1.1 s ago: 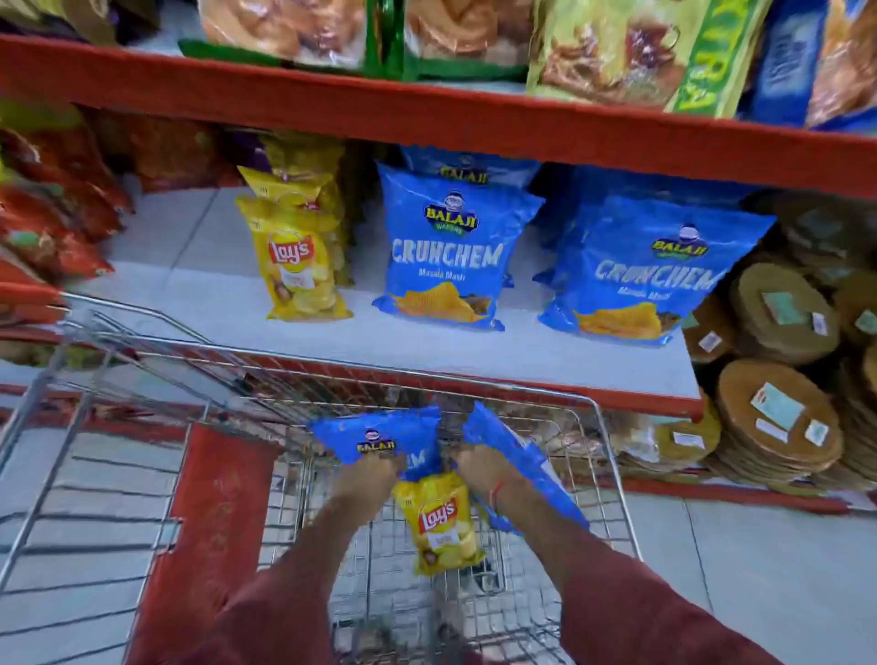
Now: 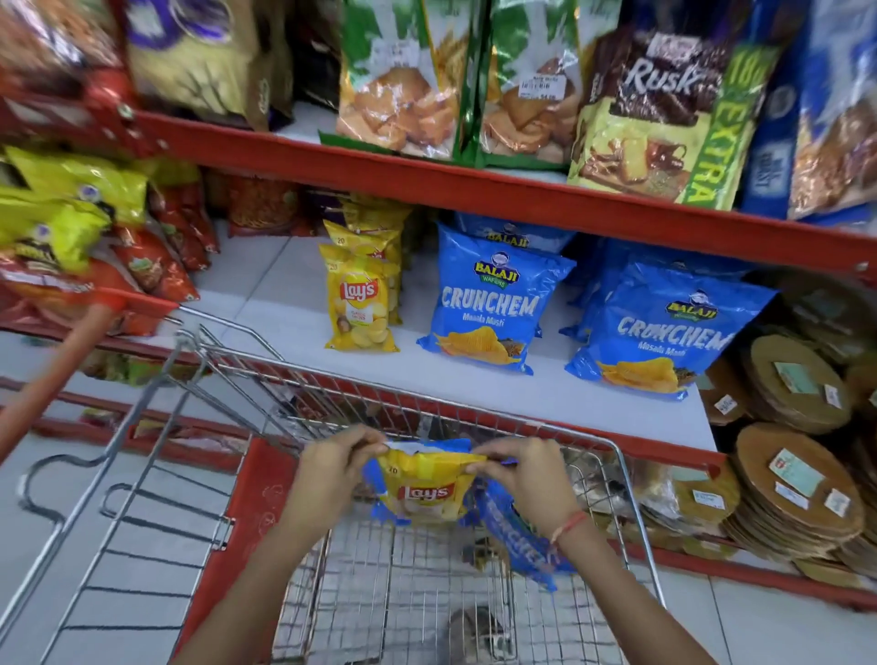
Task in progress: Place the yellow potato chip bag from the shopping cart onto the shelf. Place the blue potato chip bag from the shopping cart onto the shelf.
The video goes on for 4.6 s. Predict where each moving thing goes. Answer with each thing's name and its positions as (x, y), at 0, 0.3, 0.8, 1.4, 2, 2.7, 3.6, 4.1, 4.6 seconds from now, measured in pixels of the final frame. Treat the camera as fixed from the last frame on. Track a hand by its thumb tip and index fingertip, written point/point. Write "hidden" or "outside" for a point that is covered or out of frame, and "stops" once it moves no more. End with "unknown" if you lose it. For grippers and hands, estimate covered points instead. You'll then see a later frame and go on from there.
yellow Lay's chip bag: (426, 487) (399, 360) (372, 332) stops
blue Balaji Crunchem chip bag: (388, 491) (388, 491) (388, 491) (388, 491) (410, 488) (483, 386) (519, 348) stops
blue Balaji Crunchem chip bag: (518, 535) (518, 535) (518, 535) (518, 535) (518, 535) (518, 535) (518, 535) (537, 523) (535, 520)
left hand: (379, 450)/(386, 446) (341, 318)/(342, 313) (328, 291)/(328, 290) (356, 414)/(354, 405) (341, 466)/(356, 459) (401, 319)/(401, 318) (472, 333)/(458, 319) (495, 465)/(533, 438) (479, 474)/(497, 460)
right hand: (469, 466)/(471, 459) (445, 328)/(449, 320) (403, 294)/(404, 289) (440, 406)/(443, 403) (465, 460)/(460, 461) (584, 339)/(582, 330) (600, 363)/(616, 344) (586, 549)/(604, 535) (607, 510)/(613, 512)

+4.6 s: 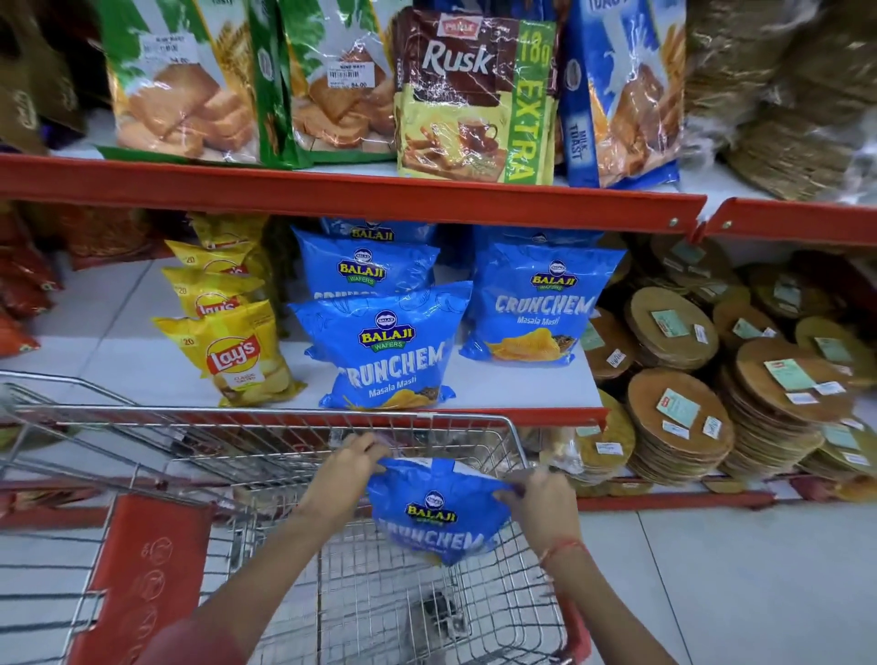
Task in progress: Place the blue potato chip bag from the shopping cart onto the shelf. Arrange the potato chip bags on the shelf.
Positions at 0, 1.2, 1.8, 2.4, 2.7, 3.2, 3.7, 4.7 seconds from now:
yellow Lay's chip bag: (236, 355) (236, 355) (236, 355) (207, 358) (200, 358) stops
blue Balaji Crunchem chip bag: (386, 351) (386, 351) (386, 351) (386, 351) (386, 351) (376, 353) (347, 352) (348, 351)
blue Balaji Crunchem chip bag: (436, 511) (573, 353) (578, 352) (578, 352) (578, 352) (578, 352) (578, 352) (569, 355)
left hand: (372, 479)/(389, 461) (536, 309)/(531, 304) (285, 307)/(280, 295) (148, 311)/(158, 307) (151, 310)/(154, 296) (312, 315)/(310, 294) (269, 294)/(275, 291) (530, 309)/(531, 300)
right hand: (494, 489)/(501, 488) (647, 295)/(651, 294) (345, 286)/(341, 277) (234, 307)/(239, 298) (221, 317)/(224, 296) (386, 308)/(398, 281) (393, 294)/(395, 291) (644, 320)/(638, 301)

